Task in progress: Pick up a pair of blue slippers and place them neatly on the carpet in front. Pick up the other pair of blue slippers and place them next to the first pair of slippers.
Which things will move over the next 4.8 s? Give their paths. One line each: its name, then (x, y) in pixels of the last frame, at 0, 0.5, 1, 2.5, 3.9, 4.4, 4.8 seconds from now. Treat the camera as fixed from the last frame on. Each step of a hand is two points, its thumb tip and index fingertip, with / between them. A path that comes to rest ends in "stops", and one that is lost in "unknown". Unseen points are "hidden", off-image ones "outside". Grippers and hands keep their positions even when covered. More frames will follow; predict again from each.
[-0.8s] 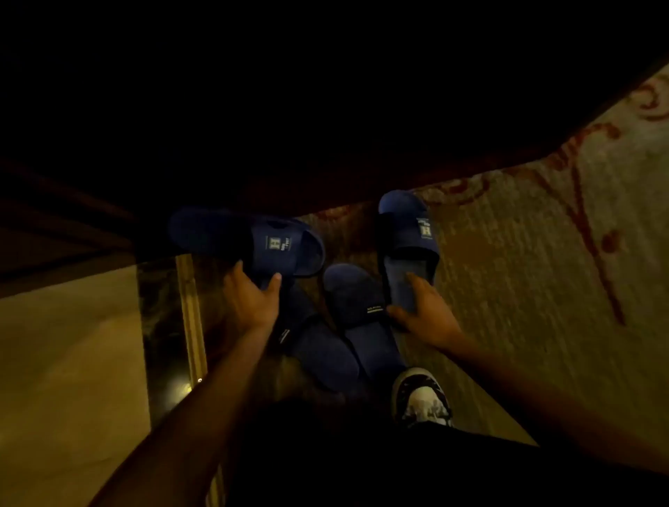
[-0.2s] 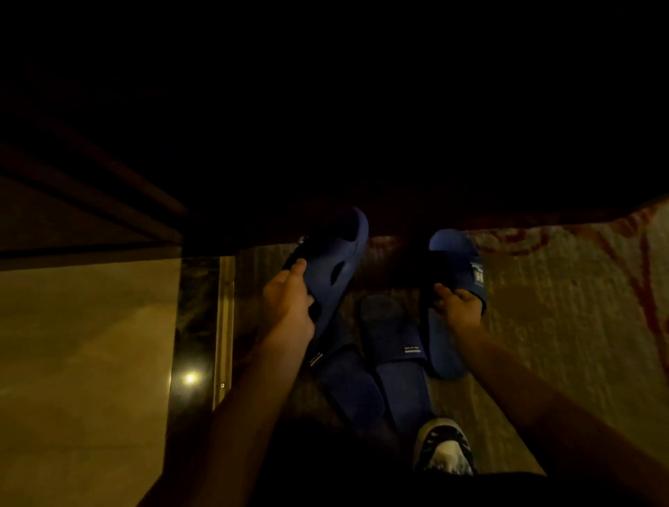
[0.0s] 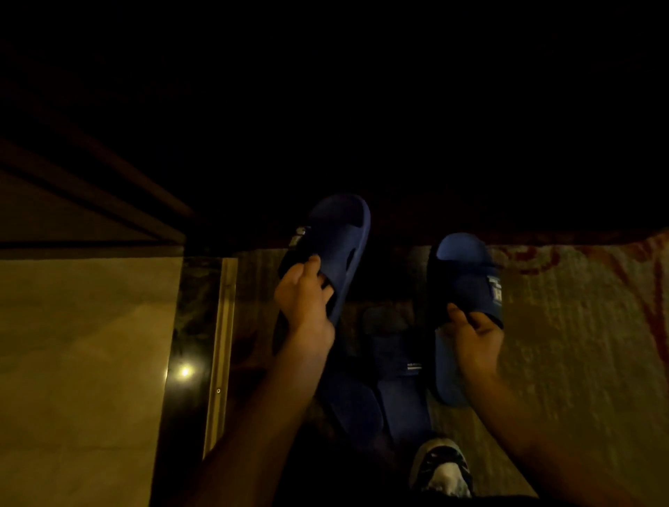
blue slipper with square white logo: (319, 274) (303, 216) (303, 223) (281, 178) stops
blue slipper with square white logo: (462, 317) (371, 219) (369, 218) (335, 172) stops
blue slipper with small white stripe label: (345, 390) (345, 390) (345, 390) (354, 360) (388, 325) (382, 316) (400, 307)
blue slipper with small white stripe label: (397, 376) (397, 376) (397, 376) (403, 375) (427, 323) (431, 321) (456, 322)
left hand: (318, 257)/(321, 256) (306, 195)/(319, 190) (326, 310)/(331, 261) (352, 353)/(352, 317) (404, 326)/(406, 327) (402, 343)/(387, 312) (422, 354)/(421, 305)
right hand: (450, 307)/(449, 329) (350, 194)/(354, 212) (351, 306)/(352, 260) (410, 368)/(397, 321) (435, 319)/(435, 280) (414, 339)/(415, 325) (427, 348)/(426, 334)

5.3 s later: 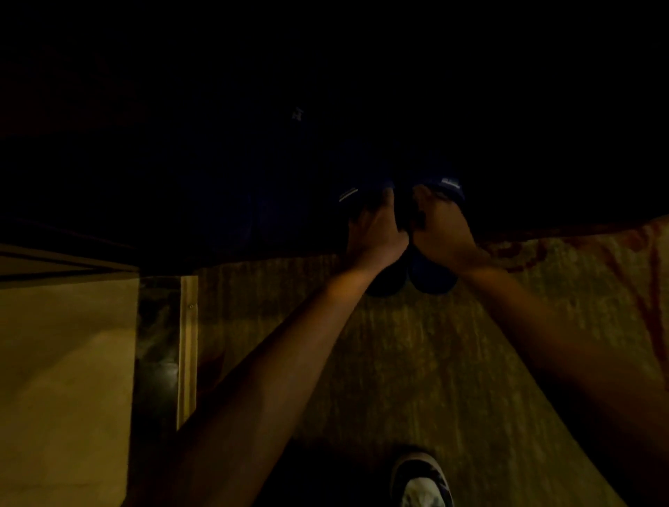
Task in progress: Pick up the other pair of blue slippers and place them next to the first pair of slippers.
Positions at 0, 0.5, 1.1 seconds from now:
blue slipper with small white stripe label: (371, 214) (370, 203) (357, 167)
blue slipper with small white stripe label: (434, 211) (429, 199) (417, 160)
left hand: (401, 223)/(388, 179) (387, 284)/(399, 236) (377, 237)/(380, 187)
right hand: (412, 210)/(412, 191) (411, 276)/(408, 236) (396, 228)/(394, 184)

